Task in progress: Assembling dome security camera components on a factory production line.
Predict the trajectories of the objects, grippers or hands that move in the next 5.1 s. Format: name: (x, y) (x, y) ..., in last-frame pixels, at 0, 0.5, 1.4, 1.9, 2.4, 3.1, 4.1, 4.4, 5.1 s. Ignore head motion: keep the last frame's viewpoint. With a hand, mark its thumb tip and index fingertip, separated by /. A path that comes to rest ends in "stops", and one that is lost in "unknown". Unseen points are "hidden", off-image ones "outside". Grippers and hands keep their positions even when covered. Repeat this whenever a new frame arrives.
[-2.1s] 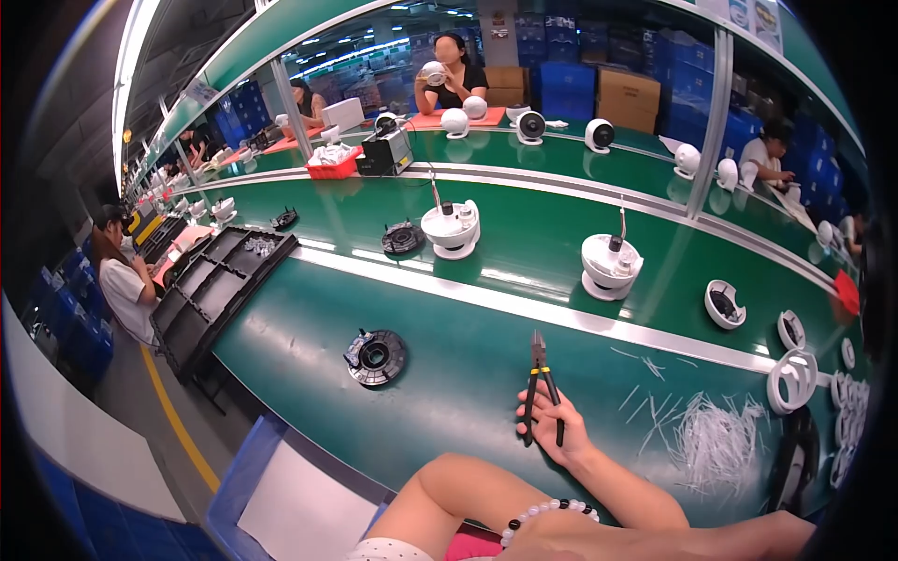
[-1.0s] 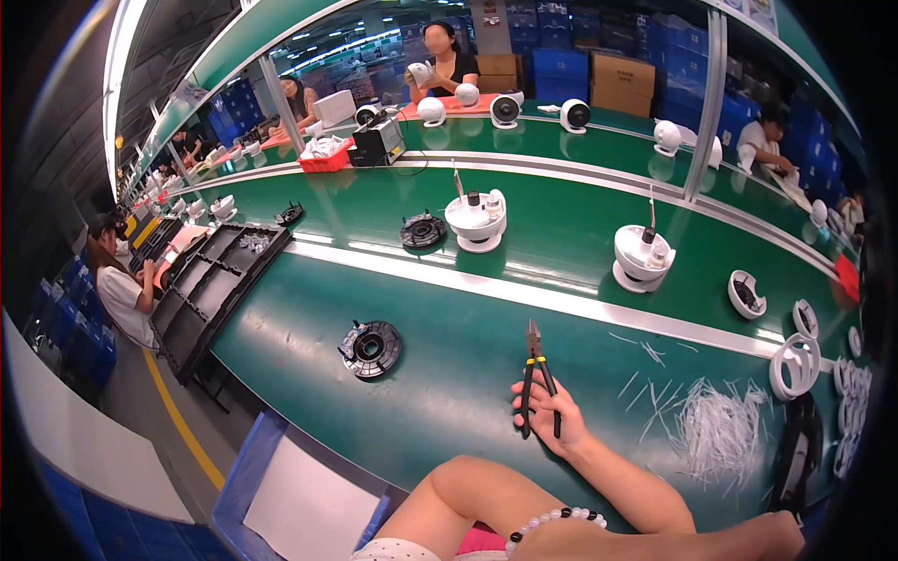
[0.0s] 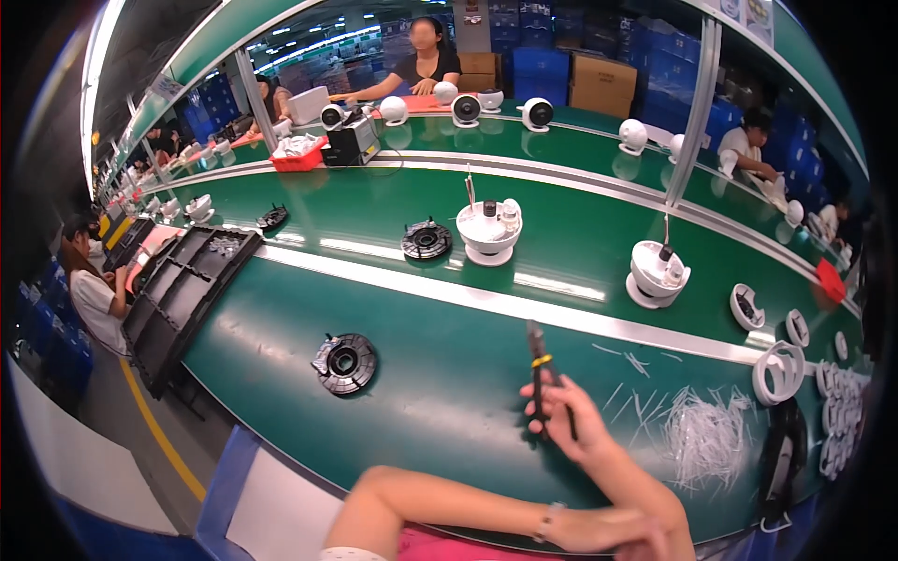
black and yellow cutting pliers: (542, 366) (522, 204) (536, 217) (553, 224) (612, 267) (457, 455) (466, 452) stops
black disc with circuit board: (427, 241) (427, 241) (427, 241) (427, 241) (427, 241) (504, 259) (280, 324) (285, 321) (329, 272)
white plastic ring: (777, 372) (777, 372) (777, 372) (777, 372) (777, 372) (777, 372) (752, 391) (741, 395) (713, 323)
left hand: (660, 518)/outside (575, 435)/(569, 460) (571, 431)/(569, 459) (567, 431)/(567, 457) (505, 336)/(505, 324) (481, 255)/(460, 229) (262, 325)/(266, 311) (268, 319)/(273, 309) (321, 290)/(302, 265)
right hand: (551, 390)/(541, 378) (557, 191)/(531, 185) (563, 201)/(546, 200) (585, 211)/(575, 211) (644, 297)/(626, 241) (487, 482)/(490, 447) (728, 406)/(737, 401) (717, 417)/(726, 410) (698, 385)/(693, 376)

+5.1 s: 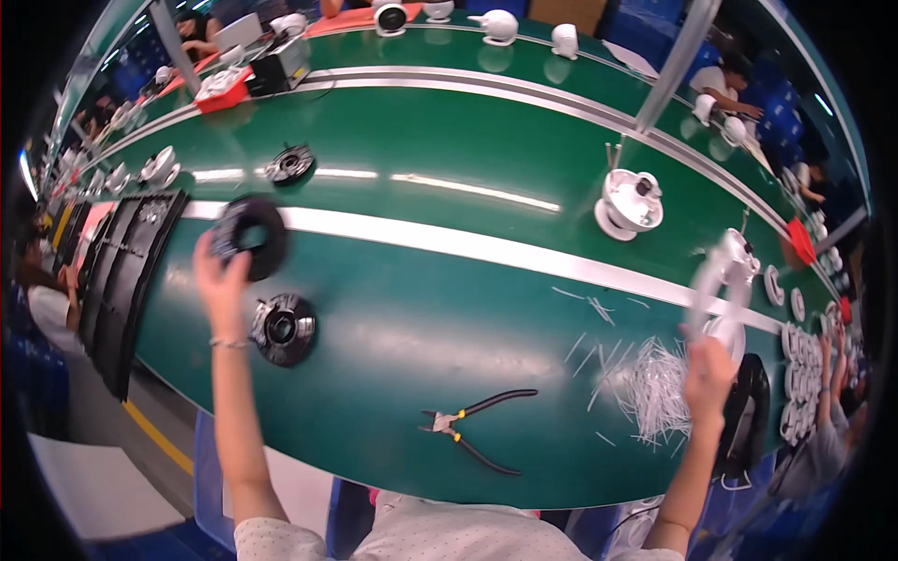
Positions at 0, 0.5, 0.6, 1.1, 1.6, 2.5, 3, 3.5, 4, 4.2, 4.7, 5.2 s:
black disc with circuit board: (250, 237) (397, 265) (398, 269) (408, 314) (435, 361) (425, 297) (423, 299) (425, 293) (425, 283) (423, 283) (522, 212) (532, 184)
black disc with circuit board: (290, 164) (290, 164) (290, 164) (290, 164) (290, 164) (290, 164) (290, 164) (290, 164) (290, 164) (290, 164) (290, 164) (429, 188)
white plastic ring: (720, 288) (454, 324) (454, 323) (488, 295) (478, 296) (430, 278) (424, 283) (423, 286) (425, 279) (427, 280) (524, 209) (533, 184)
white plastic ring: hidden (696, 322) (696, 322) (696, 322) (696, 322) (696, 322) (696, 322) (696, 322) (696, 322) (696, 322) (696, 322) (679, 301)
left hand: (246, 256)/(220, 230) (404, 293)/(375, 263) (403, 295)/(368, 264) (383, 316)/(349, 249) (436, 331)/(436, 295) (381, 268)/(439, 270) (388, 281)/(434, 278) (391, 277)/(444, 277) (392, 287)/(433, 265) (379, 272)/(421, 266) (395, 256)/(420, 257) (416, 187)/(399, 173)
right hand: (696, 346)/(691, 336) (459, 380)/(467, 295) (457, 372)/(470, 288) (480, 337)/(524, 254) (491, 311)/(504, 278) (424, 338)/(479, 254) (413, 353)/(462, 263) (420, 352)/(458, 261) (403, 342)/(461, 261) (408, 350)/(422, 284) (517, 242)/(507, 233) (661, 311)/(681, 299)

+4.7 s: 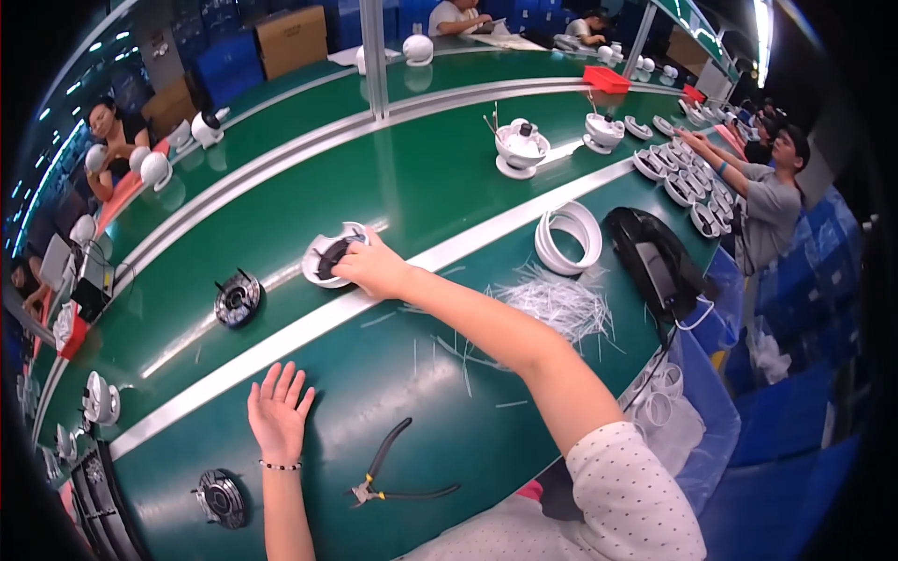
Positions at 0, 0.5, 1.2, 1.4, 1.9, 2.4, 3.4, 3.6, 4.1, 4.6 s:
black disc with circuit board: (335, 258) (312, 246) stops
black disc with circuit board: (239, 299) (242, 289) (225, 335) (216, 349) (245, 367) (265, 405) (240, 421) (236, 427) (229, 439) (244, 325)
white plastic ring: (335, 254) (314, 244) stops
white plastic ring: (568, 236) (564, 231) (331, 383) (325, 406) (270, 368) (238, 416) (218, 435) (216, 441) (212, 452) (240, 325)
left hand: (254, 384)/(277, 363) (230, 288)/(207, 284) (235, 359)/(211, 341) (231, 373)/(205, 353) (274, 384)/(235, 358) (223, 380)/(272, 351) (203, 398)/(255, 349) (204, 396)/(262, 358) (226, 414)/(259, 373) (214, 398)/(238, 376)
right hand: (355, 277)/(340, 275) (544, 243)/(557, 220) (359, 414)/(366, 409) (356, 434)/(330, 396) (322, 372)/(338, 280) (296, 430)/(289, 324) (288, 446)/(268, 339) (295, 451)/(254, 347) (294, 461)/(257, 364) (284, 331)/(263, 326)

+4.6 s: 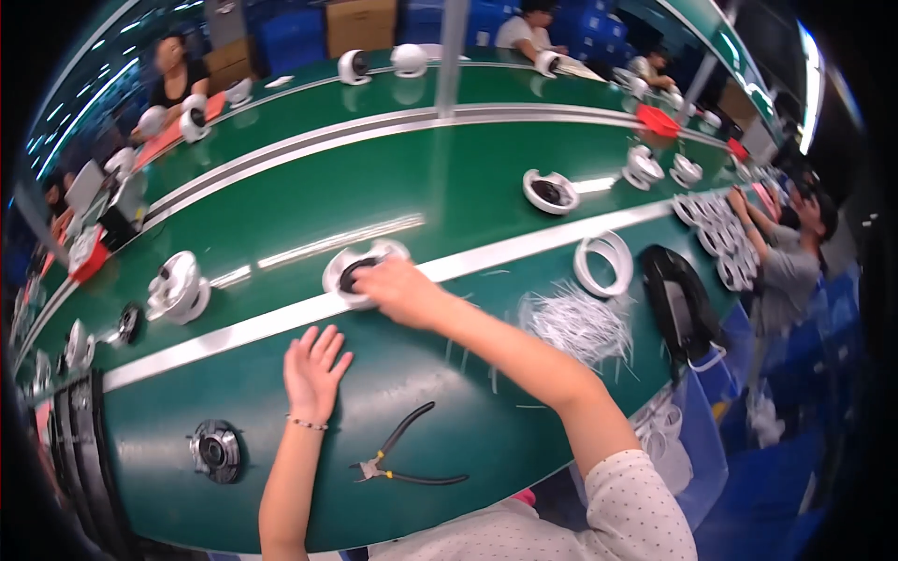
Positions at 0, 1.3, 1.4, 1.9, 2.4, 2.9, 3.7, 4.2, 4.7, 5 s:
black disc with circuit board: (363, 275) (432, 227) stops
black disc with circuit board: (216, 450) (216, 450) (242, 439) (238, 370) (280, 382) (289, 362) (294, 387) (273, 393) (238, 399) (225, 399)
white plastic ring: (366, 272) (432, 227) stops
white plastic ring: (603, 262) (603, 272) (599, 269) (489, 285) (369, 378) (336, 360) (279, 387) (262, 391) (226, 397) (213, 398)
left hand: (294, 339)/(319, 327) (211, 438)/(196, 399) (215, 440)/(206, 408) (239, 386)/(231, 368) (269, 401)/(235, 377) (275, 352)/(268, 342) (246, 369)/(289, 348) (225, 382)/(273, 357) (207, 388)/(245, 364) (190, 389)/(228, 361)
right hand: (380, 296)/(363, 286) (584, 270)/(630, 240) (582, 268)/(627, 239) (485, 314)/(518, 225) (390, 416)/(364, 330) (332, 376)/(364, 305) (295, 427)/(294, 334) (272, 429)/(280, 335) (239, 438)/(243, 346) (224, 436)/(237, 351)

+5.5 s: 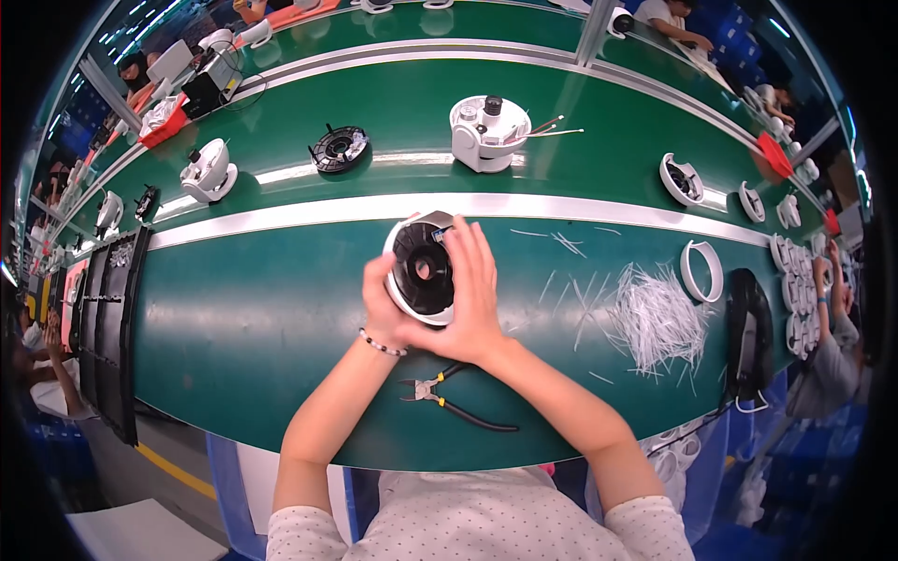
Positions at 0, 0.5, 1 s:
black disc with circuit board: (424, 268) (472, 250) (478, 242)
white plastic ring: (424, 268) (481, 250) (485, 246)
left hand: (383, 248)/(426, 222) (438, 229)/(459, 218) (441, 221)/(458, 227)
right hand: (403, 326)/(454, 233) (490, 300)/(449, 282) (490, 292)/(466, 264)

